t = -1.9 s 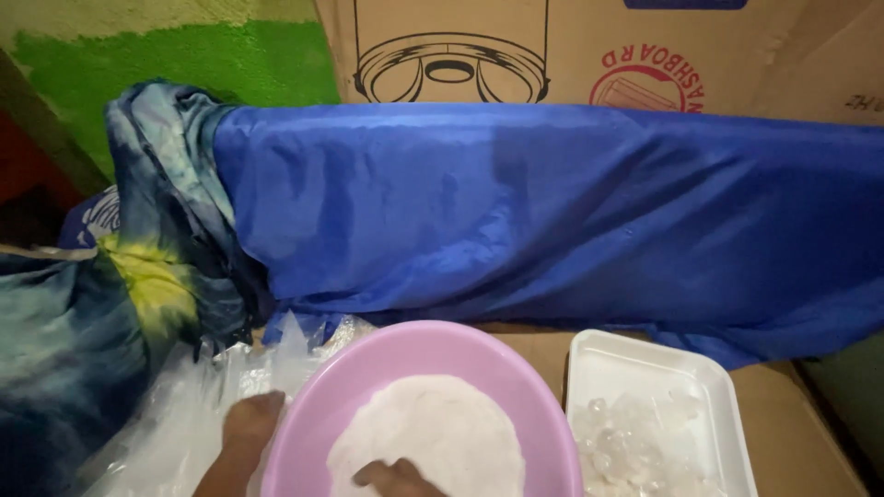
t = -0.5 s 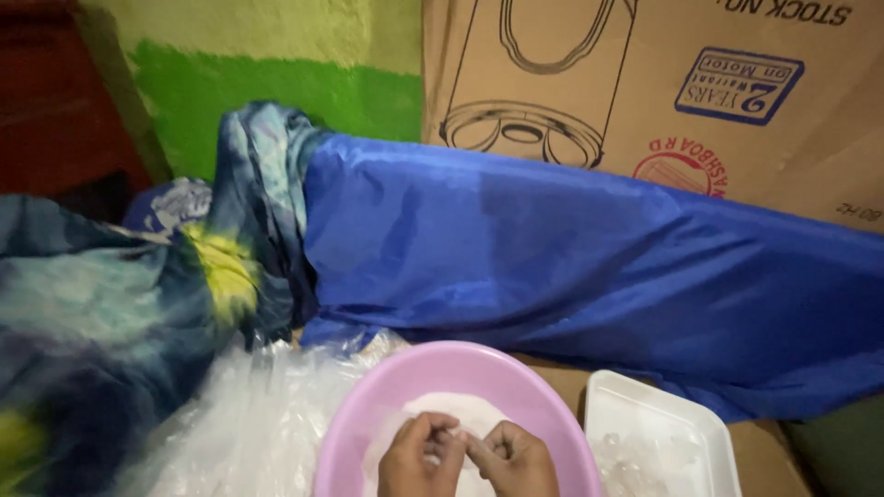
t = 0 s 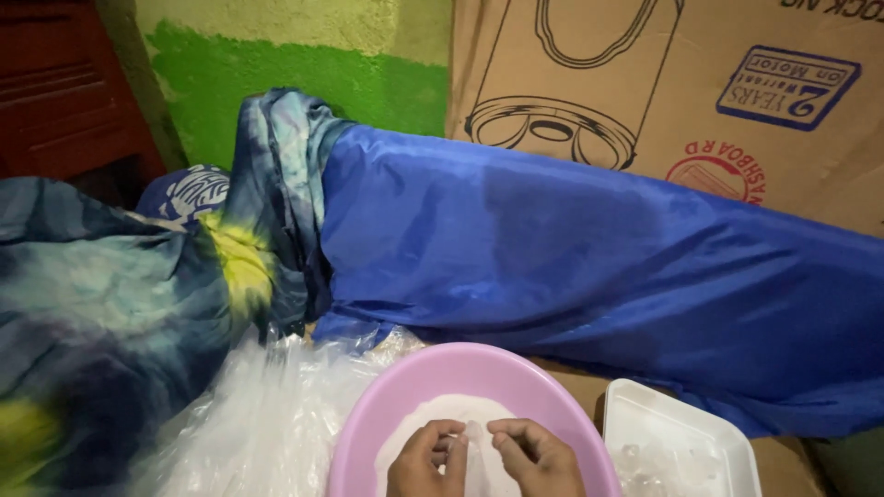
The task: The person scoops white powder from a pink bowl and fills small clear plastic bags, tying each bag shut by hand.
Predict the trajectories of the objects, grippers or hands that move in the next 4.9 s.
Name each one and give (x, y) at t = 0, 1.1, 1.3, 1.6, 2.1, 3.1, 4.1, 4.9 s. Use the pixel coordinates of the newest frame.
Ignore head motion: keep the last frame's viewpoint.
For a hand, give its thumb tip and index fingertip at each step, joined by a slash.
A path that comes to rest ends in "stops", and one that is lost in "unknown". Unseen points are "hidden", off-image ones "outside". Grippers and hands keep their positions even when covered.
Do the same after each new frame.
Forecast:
metal spoon: hidden hidden hidden outside outside hidden (538, 452) (575, 446)
small clear plastic bag: (477, 453) (490, 470) (495, 464) (474, 453) (420, 420) (414, 412) (460, 456) (452, 445)
left hand: (462, 441)/(466, 433) (486, 439)/(490, 441) (486, 444)/(484, 446) (453, 436)/(459, 430) (402, 413)/(405, 405) (406, 398)/(407, 391) (454, 450)/(468, 439) (458, 433)/(457, 431)
right hand: (499, 437)/(490, 430) (492, 450)/(499, 457) (506, 441)/(506, 448) (486, 453)/(488, 469) outside/(458, 496) (563, 486)/(544, 492) (580, 418)/(550, 437) (630, 415)/(592, 437)

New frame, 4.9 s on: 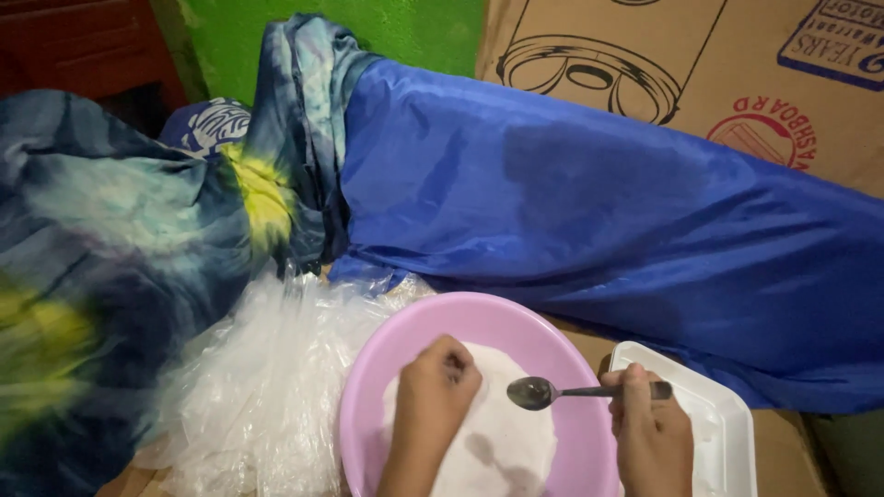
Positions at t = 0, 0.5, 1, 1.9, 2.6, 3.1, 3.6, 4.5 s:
metal spoon: (583, 392) (501, 438) (476, 454) stops
small clear plastic bag: (463, 382) (448, 364) (491, 397) (488, 407) (490, 408) (507, 430) (490, 416) (503, 384)
left hand: (469, 372)/(469, 370) (444, 350)/(445, 348) (487, 376)/(485, 372) (477, 405)/(469, 417) (487, 406)/(499, 380) (495, 432)/(504, 439) (492, 421)/(501, 412) (499, 379)/(498, 363)
right hand: (641, 368)/(600, 386) (524, 410)/(511, 422) (463, 439)/(462, 406) (529, 374)/(517, 402) (516, 415)/(517, 436) (515, 405)/(517, 420) (509, 400)/(505, 403) (544, 363)/(541, 363)

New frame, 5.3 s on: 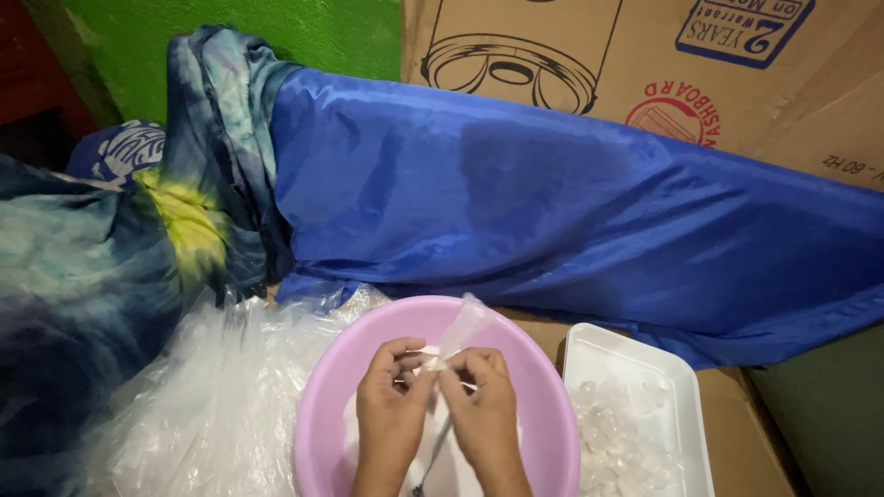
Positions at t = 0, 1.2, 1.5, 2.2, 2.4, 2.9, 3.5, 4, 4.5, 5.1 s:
small clear plastic bag: (449, 345) (433, 361) (504, 348) hidden hidden hidden hidden hidden hidden hidden
small clear plastic bag: hidden hidden hidden hidden hidden (170, 435) (418, 378) (418, 390) (440, 386) (422, 422)
left hand: (432, 368)/(425, 346) (426, 365)/(423, 361) (430, 369)/(428, 364) (227, 450)/(214, 438) (199, 483)/(167, 453) (174, 430)/(171, 427) (413, 374)/(412, 381) (411, 382)/(406, 381) (440, 388)/(430, 363) (429, 382)/(428, 387)
right hand: (447, 376)/(443, 377) (440, 365)/(437, 371) (520, 351)/(532, 338) (595, 364)/(593, 366) (579, 362)/(574, 366) (566, 353)/(567, 352) (427, 385)/(423, 368) (426, 383)/(433, 390) (450, 357)/(449, 360) (446, 370)/(438, 379)

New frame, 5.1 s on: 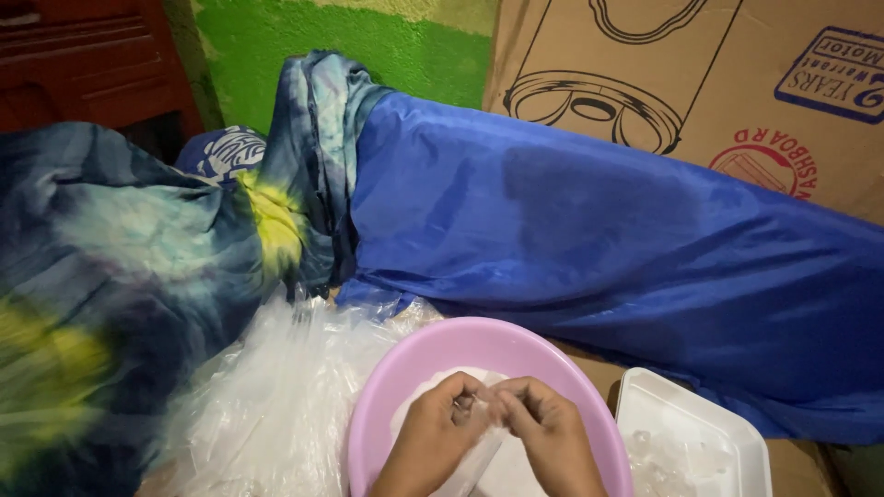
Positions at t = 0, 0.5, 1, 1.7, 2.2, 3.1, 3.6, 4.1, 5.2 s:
metal spoon: (481, 477) (481, 477) (481, 477) (481, 477) (470, 474) outside (528, 436) (514, 442) (536, 436)
small clear plastic bag: (477, 445) (484, 413) (491, 423) (484, 408) (394, 341) (387, 353) (415, 363) (412, 358) (422, 362)
left hand: (488, 405)/(487, 410) (477, 402)/(468, 422) (479, 406)/(477, 419) (474, 403)/(480, 395) (375, 351)/(376, 337) (382, 362)/(381, 347) (411, 373)/(416, 360) (423, 378)/(430, 364) (422, 373)/(426, 361)
right hand: (503, 395)/(494, 404) (527, 382)/(517, 362) (511, 420)/(508, 391) (492, 404)/(501, 404) (467, 456)/(469, 440) (493, 467)/(512, 486) (552, 436)/(529, 436) (542, 446)/(525, 440) (569, 425)/(554, 425)

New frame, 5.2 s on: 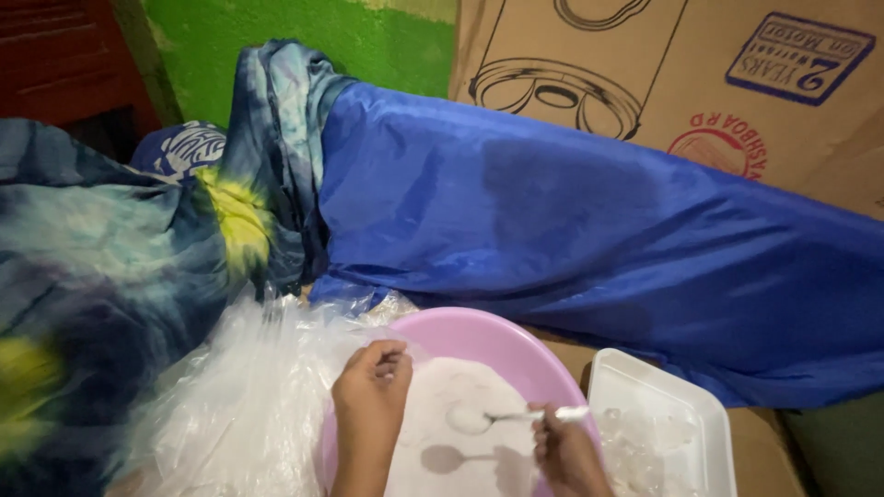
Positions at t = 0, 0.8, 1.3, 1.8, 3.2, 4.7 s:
metal spoon: (517, 417) (541, 387) (522, 385) (525, 382) (445, 482) (445, 482)
small clear plastic bag: (401, 351) (461, 397) (492, 416) (496, 411) (526, 381) (475, 351)
left hand: (401, 361)/(405, 349) (460, 399)/(466, 391) (484, 413)/(485, 413) (489, 407)/(487, 406) (480, 408)/(482, 409) (463, 359)/(464, 353)
right hand: (547, 404)/(534, 406) (568, 372)/(544, 375) (526, 370)/(525, 369) (532, 367)/(530, 367) (517, 355)/(499, 361) (454, 384)/(457, 385)

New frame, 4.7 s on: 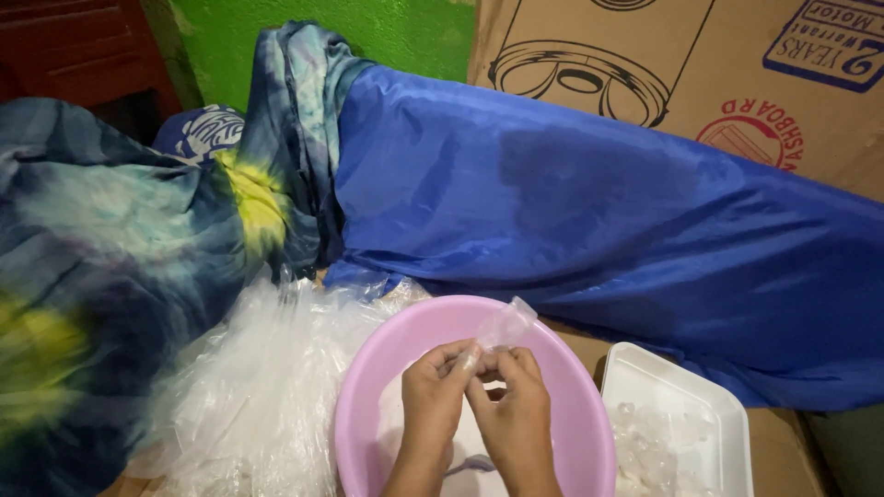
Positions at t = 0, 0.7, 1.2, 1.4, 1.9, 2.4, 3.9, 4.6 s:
small clear plastic bag: (490, 341) (476, 351) (481, 346) (484, 358) (666, 425) hidden hidden hidden
bunch of flat clear plastic bags: hidden hidden hidden hidden hidden hidden (285, 370) (472, 372)
left hand: (478, 349)/(479, 343) (482, 372)/(476, 375) (491, 368)/(484, 371) (476, 354)/(479, 366) (467, 365)/(467, 369) (265, 355)/(265, 351) (288, 385)/(315, 368) (439, 360)/(443, 371)
right hand: (468, 374)/(471, 374) (484, 371)/(485, 369) (491, 363)/(488, 364) (497, 358)/(490, 365) (682, 401)/(686, 391) (660, 359)/(677, 352) (607, 346)/(611, 333) (546, 355)/(524, 347)

